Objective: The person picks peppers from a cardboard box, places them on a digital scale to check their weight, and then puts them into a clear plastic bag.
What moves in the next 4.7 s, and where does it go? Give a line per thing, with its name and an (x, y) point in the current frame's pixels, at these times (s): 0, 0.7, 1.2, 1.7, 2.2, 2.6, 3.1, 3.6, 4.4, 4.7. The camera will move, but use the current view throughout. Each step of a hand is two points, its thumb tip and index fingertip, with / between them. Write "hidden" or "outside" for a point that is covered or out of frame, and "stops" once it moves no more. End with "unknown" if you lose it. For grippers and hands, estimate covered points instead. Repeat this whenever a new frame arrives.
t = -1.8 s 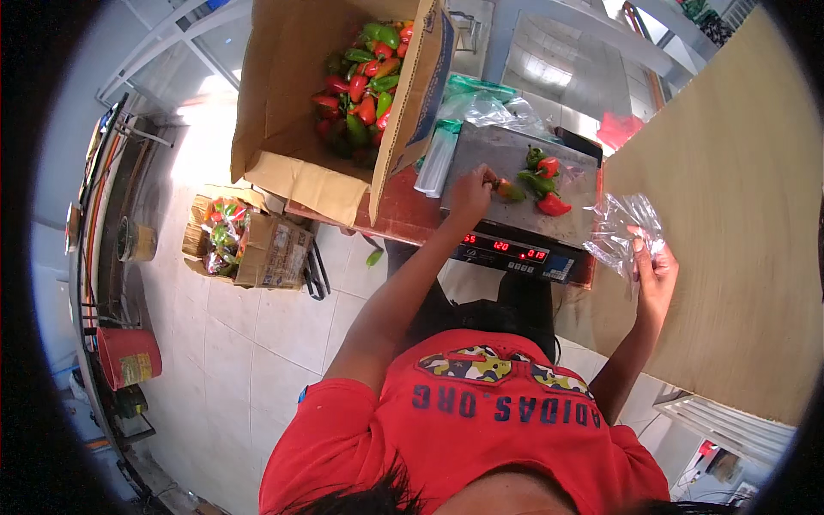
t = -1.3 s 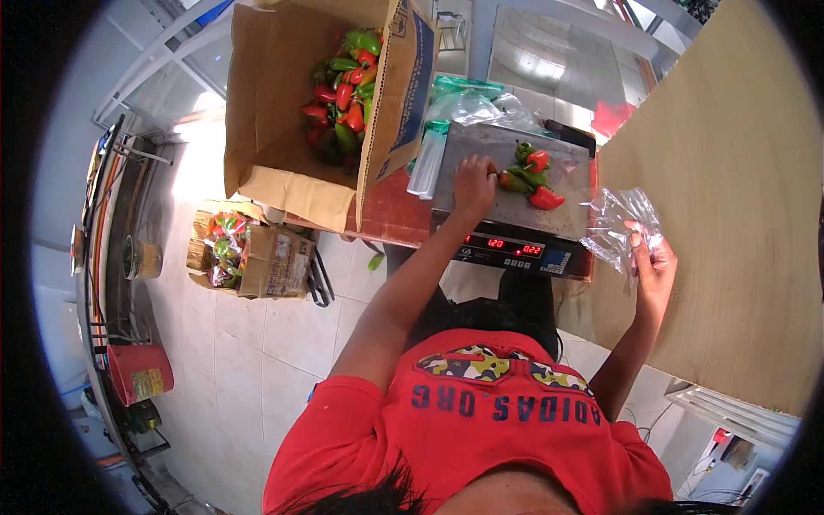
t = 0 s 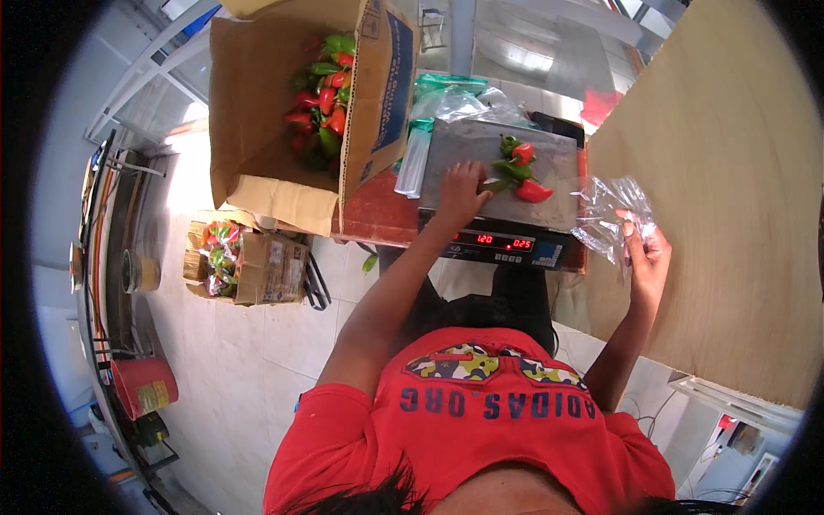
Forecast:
clear plastic bag: (612, 216) (611, 214) (593, 197) (595, 202) (596, 206) (595, 202) (606, 209) (601, 206) stops
green pepper with orange tinge: (497, 185) (504, 182) (460, 255) hidden hidden hidden hidden hidden hidden hidden
left hand: (490, 193)/(484, 177) (498, 187)/(495, 171) (440, 258)/(449, 223) (308, 97)/(304, 81) (331, 166)/(334, 158) (328, 142)/(328, 135) (384, 75)/(379, 53) (379, 62)/(370, 47) (331, 47)/(341, 47) (360, 54)/(353, 42)
right hand: (628, 225)/(623, 214) (626, 222)/(621, 212) (612, 205)/(606, 195) unknown

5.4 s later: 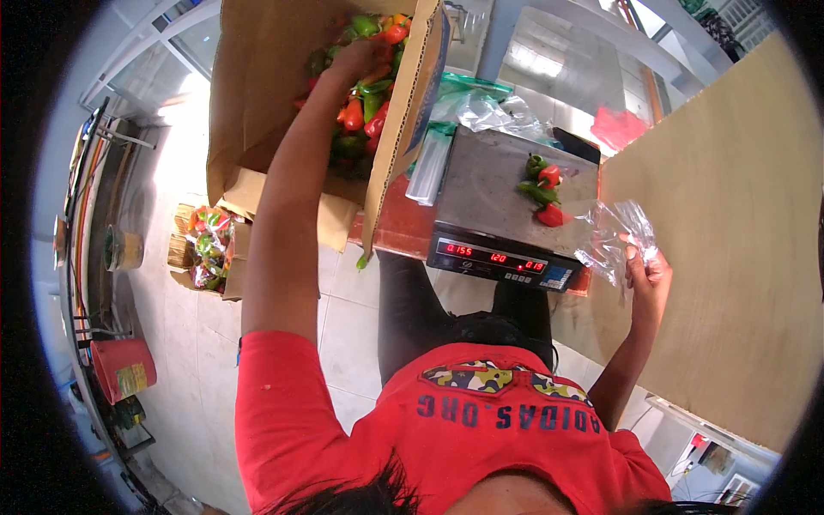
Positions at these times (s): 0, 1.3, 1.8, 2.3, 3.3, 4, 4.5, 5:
clear plastic bag: (615, 238) hidden (632, 253) (648, 263) stops
orange-red pepper: hidden hidden hidden (319, 85) (534, 189) (513, 158) (352, 114) hidden
left hand: (401, 59)/(401, 48) (401, 51)/(402, 40) (405, 49)/(405, 51) (304, 106)/(303, 108) (517, 192)/(514, 191) (503, 169)/(498, 170) (322, 137)/(320, 138) (304, 114)/(301, 103)

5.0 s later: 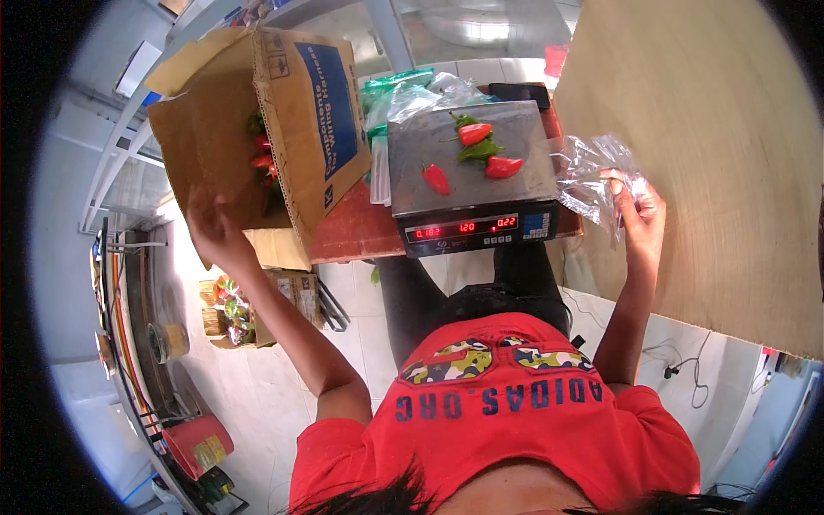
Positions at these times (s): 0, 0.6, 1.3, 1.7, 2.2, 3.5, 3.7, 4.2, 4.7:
clear plastic bag: (596, 178) (603, 180) (599, 176) (600, 177) (594, 175) (570, 165) (568, 161) (581, 166) (588, 168)
large red pepper: (502, 167) (502, 167) (502, 167) (510, 164) (469, 144) (222, 180) (294, 160) stops
slim red pepper: (436, 179) (440, 176) (448, 172) stops
left hand: (220, 197)/(216, 190) (438, 187)/(422, 164) (483, 179)/(479, 158) (507, 175)/(508, 155) (479, 159)/(468, 133) (224, 166)/(228, 167) (242, 153)/(247, 155) (274, 136)/(280, 129) (270, 141)/(271, 135)
right hand: (617, 184)/(610, 176) (625, 187)/(619, 179) (620, 182)/(613, 175) (619, 185)/(613, 178) (614, 182)/(609, 174) (593, 168)/(585, 160) (590, 165)/(583, 156) (601, 170)/(596, 162) (606, 173)/(601, 166)

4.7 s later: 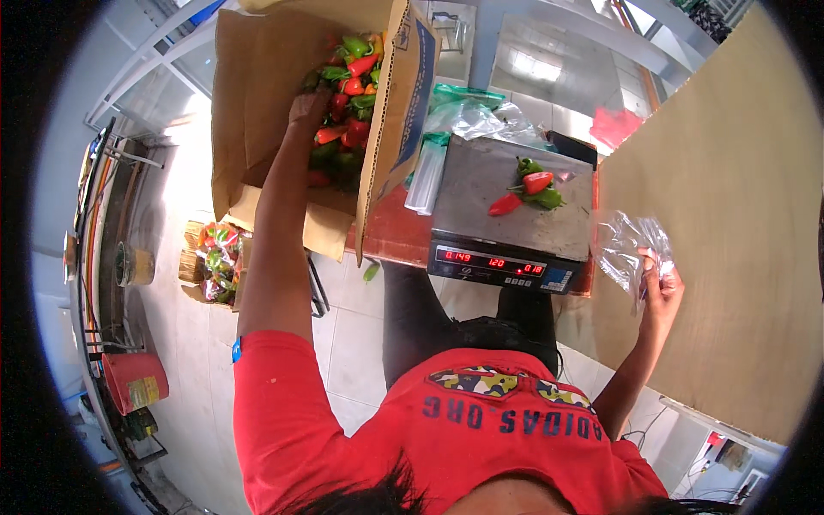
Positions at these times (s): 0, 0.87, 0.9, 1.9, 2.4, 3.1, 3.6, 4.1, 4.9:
clear plastic bag: (633, 248) (626, 245) (626, 243) (622, 241) (632, 245) (641, 263) (641, 279) (600, 283) (512, 291)
left hand: (317, 104)/(320, 98) (309, 119)/(300, 113) (311, 114)/(302, 108) (309, 108)/(306, 105) (304, 86)/(294, 82) (551, 229)/(544, 210) (540, 222)/(536, 202) (497, 248)/(494, 237) (487, 271)/(482, 250)
right hand: (648, 258)/(644, 250) (642, 255)/(638, 247) (642, 255)/(638, 247) (637, 249)/(632, 243) (644, 251)/(639, 244) (655, 278)/(652, 269) (654, 291)/(651, 281) (614, 293)/(611, 278) (549, 270)/(549, 247)

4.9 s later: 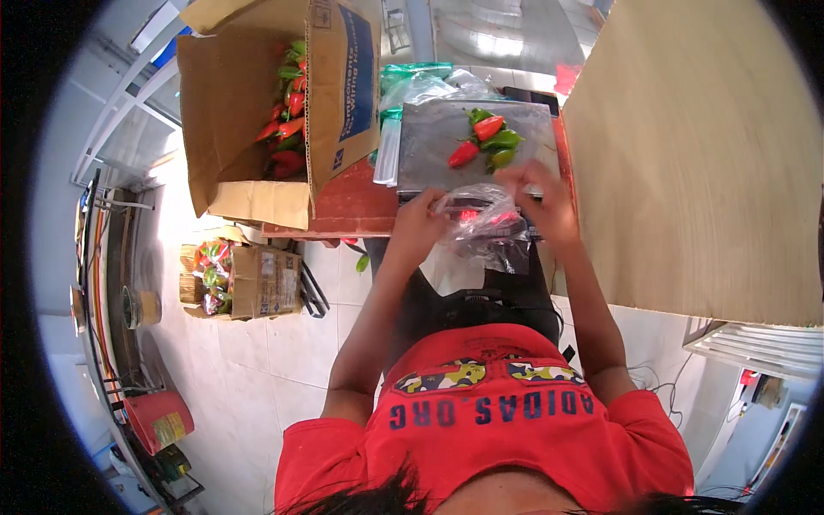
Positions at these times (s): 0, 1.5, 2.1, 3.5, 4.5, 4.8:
clear plastic bag: (479, 232) (452, 188) (475, 168) (448, 143) (480, 189) (474, 195)
slim red pepper: (462, 154) (462, 154) (462, 154) hidden (480, 194) (489, 188)
small green pepper: (501, 160) (501, 160) (501, 160) (501, 160) (504, 211) (505, 229)
bunch of red and green peppers: (492, 130) (488, 209) (495, 183) (449, 158) hidden hidden
left hand: (452, 218)/(444, 200) (444, 155)/(441, 147) (471, 193)/(464, 183) (391, 123)/(395, 133) (470, 155)/(468, 164) (502, 210)/(497, 204)
right hand: (509, 199)/(503, 176) (482, 218)/(465, 184) (496, 171)/(488, 164) (505, 136)/(500, 109) (491, 199)/(492, 193) (502, 177)/(484, 181)

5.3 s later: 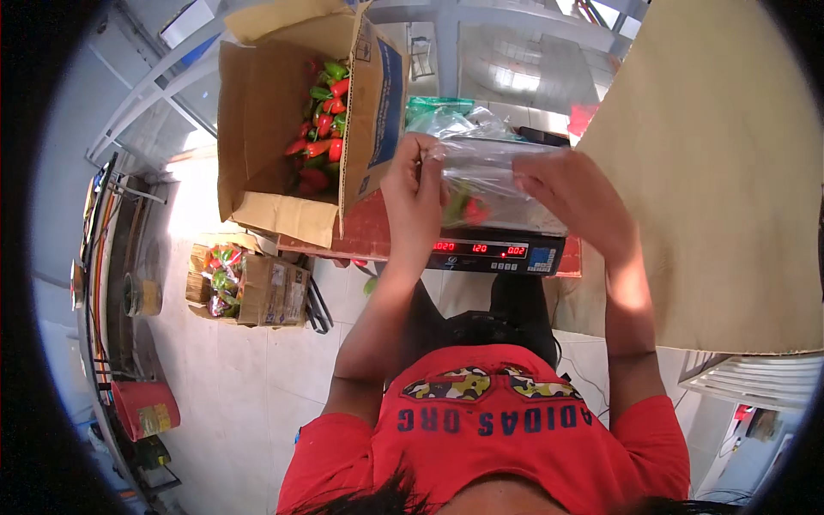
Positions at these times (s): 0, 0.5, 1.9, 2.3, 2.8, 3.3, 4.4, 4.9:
clear plastic bag: (480, 183) (496, 211) (512, 193) (521, 237) (489, 242) (555, 223) (547, 201) (543, 242)
left hand: (435, 154)/(442, 157) (481, 159)/(485, 136) (529, 167)/(497, 107) (522, 210)/(527, 216) (474, 231)/(482, 220) (520, 186)/(523, 182) (526, 168)/(514, 168) (549, 201)/(547, 189)
right hand: (512, 184)/(517, 170) (491, 126)/(500, 116) (501, 184)/(500, 164) (589, 127)/(571, 127) (551, 231)/(549, 222) (512, 198)/(503, 206) (518, 202)/(508, 213) (550, 189)/(535, 191)

